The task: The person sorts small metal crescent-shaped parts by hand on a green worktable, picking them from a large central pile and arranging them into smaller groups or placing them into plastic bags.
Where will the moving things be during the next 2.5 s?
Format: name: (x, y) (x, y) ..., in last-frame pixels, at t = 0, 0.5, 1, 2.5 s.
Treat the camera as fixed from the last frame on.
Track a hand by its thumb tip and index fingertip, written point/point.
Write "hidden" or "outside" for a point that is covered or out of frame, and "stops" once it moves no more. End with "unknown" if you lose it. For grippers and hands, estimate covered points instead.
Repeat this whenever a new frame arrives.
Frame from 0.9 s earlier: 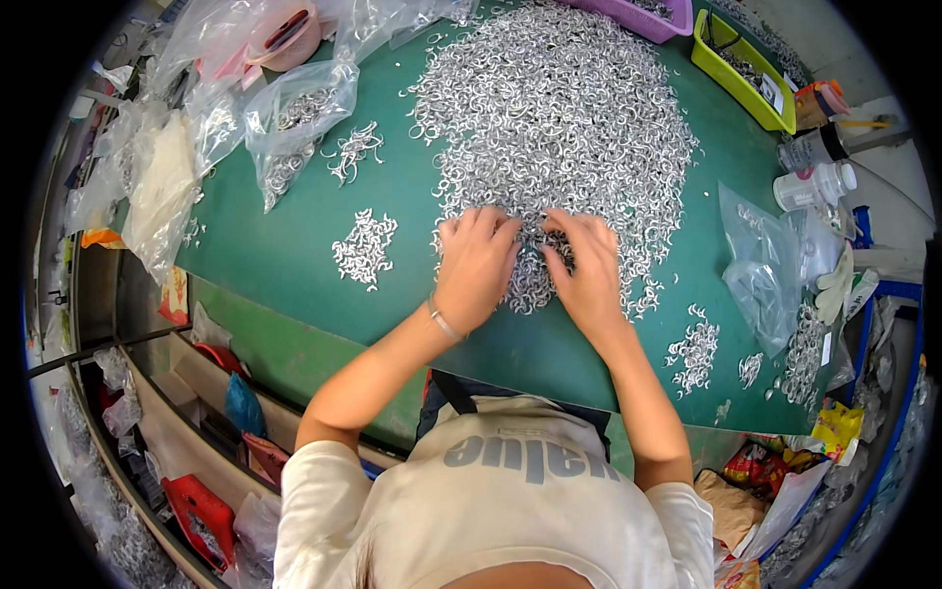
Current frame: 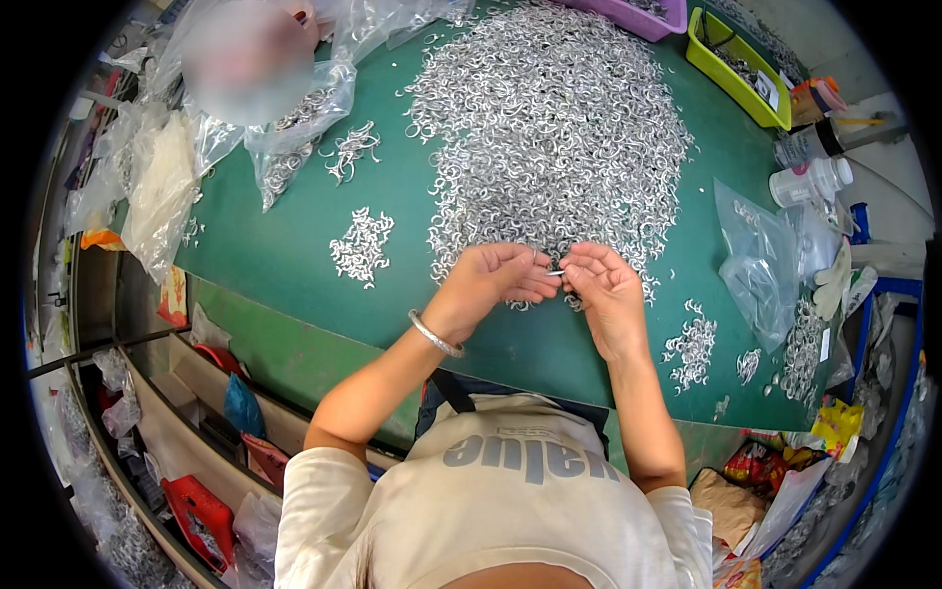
small silver crescent-shaped metal part: (555, 272) (583, 327) (748, 367) hidden
left hand: (533, 256)/(548, 267) (577, 316)/(585, 325) (573, 324)/(597, 297) (533, 288)/(540, 278)
right hand: (569, 269)/(569, 247) (605, 322)/(602, 312) (746, 364)/(753, 359) (585, 327)/(594, 282)

